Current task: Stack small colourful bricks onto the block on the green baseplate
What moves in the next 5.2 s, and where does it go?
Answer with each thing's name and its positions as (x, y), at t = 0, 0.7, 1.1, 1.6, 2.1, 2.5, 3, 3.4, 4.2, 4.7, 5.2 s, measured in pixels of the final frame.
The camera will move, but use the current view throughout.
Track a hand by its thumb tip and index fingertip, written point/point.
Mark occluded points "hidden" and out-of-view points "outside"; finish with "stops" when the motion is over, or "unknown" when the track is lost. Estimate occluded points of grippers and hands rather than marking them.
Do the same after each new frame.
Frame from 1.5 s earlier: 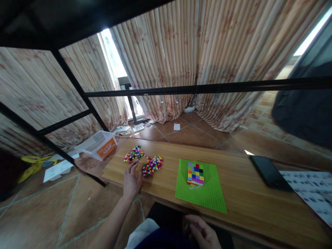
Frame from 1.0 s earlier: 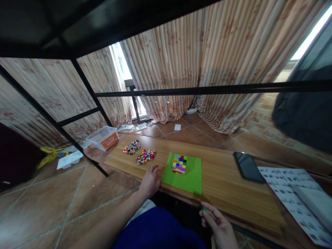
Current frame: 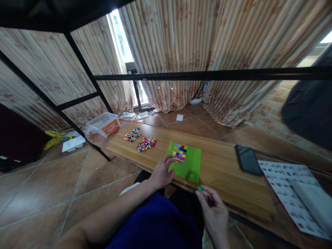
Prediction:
small green brick: (200, 190) (196, 180) (191, 166) (186, 151) (183, 150) hidden hidden hidden hidden hidden hidden
left hand: (173, 171)/(177, 163) (169, 169)/(172, 161) (168, 162)/(171, 155) (177, 147)/(179, 144) (181, 149)/(185, 148) (181, 149)/(185, 149) (183, 149)/(185, 149) (182, 149)/(185, 149) (183, 149)/(186, 149) (183, 148)/(184, 144) (144, 158)/(146, 158)
right hand: (198, 193)/(201, 188) (193, 182)/(197, 179) (191, 167)/(193, 166) (186, 152)/(187, 151) (183, 151)/(184, 152) (185, 151)/(186, 151) (184, 151)/(186, 151) (183, 150)/(185, 150) (184, 148)/(186, 148) (184, 150)/(187, 149) (168, 151)/(171, 149)

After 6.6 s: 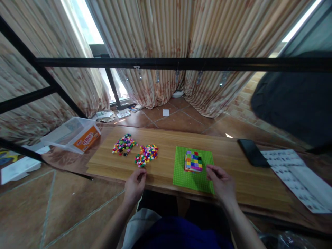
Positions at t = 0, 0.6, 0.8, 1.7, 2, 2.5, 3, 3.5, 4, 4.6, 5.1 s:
small green brick: (207, 167) (200, 156) stops
small orange-red brick: hidden hidden hidden hidden hidden hidden hidden (156, 160) (168, 172) (201, 158) (200, 157)
left hand: (145, 174)/(147, 173) (145, 174)/(147, 172) (145, 174)/(147, 173) (145, 174)/(148, 173) (145, 174)/(148, 173) (145, 174)/(148, 173) (151, 170)/(152, 170) (150, 171)/(151, 172) (149, 169)/(151, 171) stops
right hand: (207, 168)/(205, 167) (200, 157)/(199, 157) (200, 157)/(199, 158) (199, 156)/(200, 152) (198, 155)/(199, 152) (210, 155)/(210, 154) (166, 167)/(164, 166) (156, 160)/(155, 160) (169, 174)/(168, 173) (202, 159)/(202, 158) (201, 158)/(201, 156)

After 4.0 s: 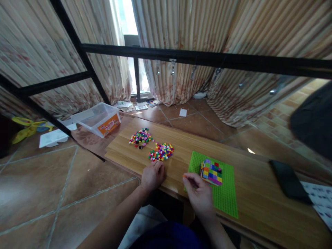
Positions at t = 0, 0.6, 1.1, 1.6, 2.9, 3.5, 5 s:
small orange-red brick: (184, 176) (222, 171) (221, 169) (222, 169) hidden hidden hidden
right hand: (184, 178)/(182, 177) (224, 172)/(223, 170) (223, 171)/(222, 168) (224, 169)/(223, 166) (229, 170)/(227, 167) (178, 169)/(175, 167) (221, 172)/(217, 170)

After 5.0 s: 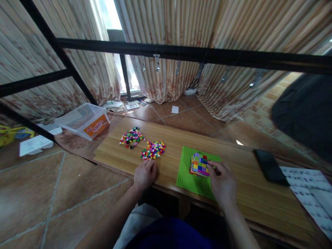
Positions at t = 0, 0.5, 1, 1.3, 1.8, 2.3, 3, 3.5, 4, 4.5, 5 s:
small white brick: hidden hidden hidden hidden hidden hidden hidden (161, 161) (177, 166) (198, 172) (204, 161)
right hand: (209, 165)/(207, 163) (206, 163)/(204, 161) (210, 168)/(208, 164) (208, 169)/(206, 163) (207, 167)/(205, 163) (195, 178)/(193, 173) (163, 160)/(161, 158) (161, 161)/(161, 163) (161, 165)/(159, 168) (201, 175)/(198, 172) (207, 163)/(205, 162)

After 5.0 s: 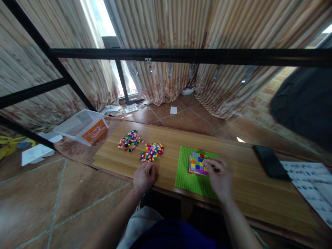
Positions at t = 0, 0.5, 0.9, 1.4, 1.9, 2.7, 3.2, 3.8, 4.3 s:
right hand: (206, 162)/(204, 161) (204, 161)/(207, 157) (203, 161)/(207, 155) (202, 159)/(205, 155) (201, 160)/(204, 156) (193, 165)/(192, 161) (163, 158)/(161, 157) (160, 160)/(159, 162) (167, 173)/(164, 174)

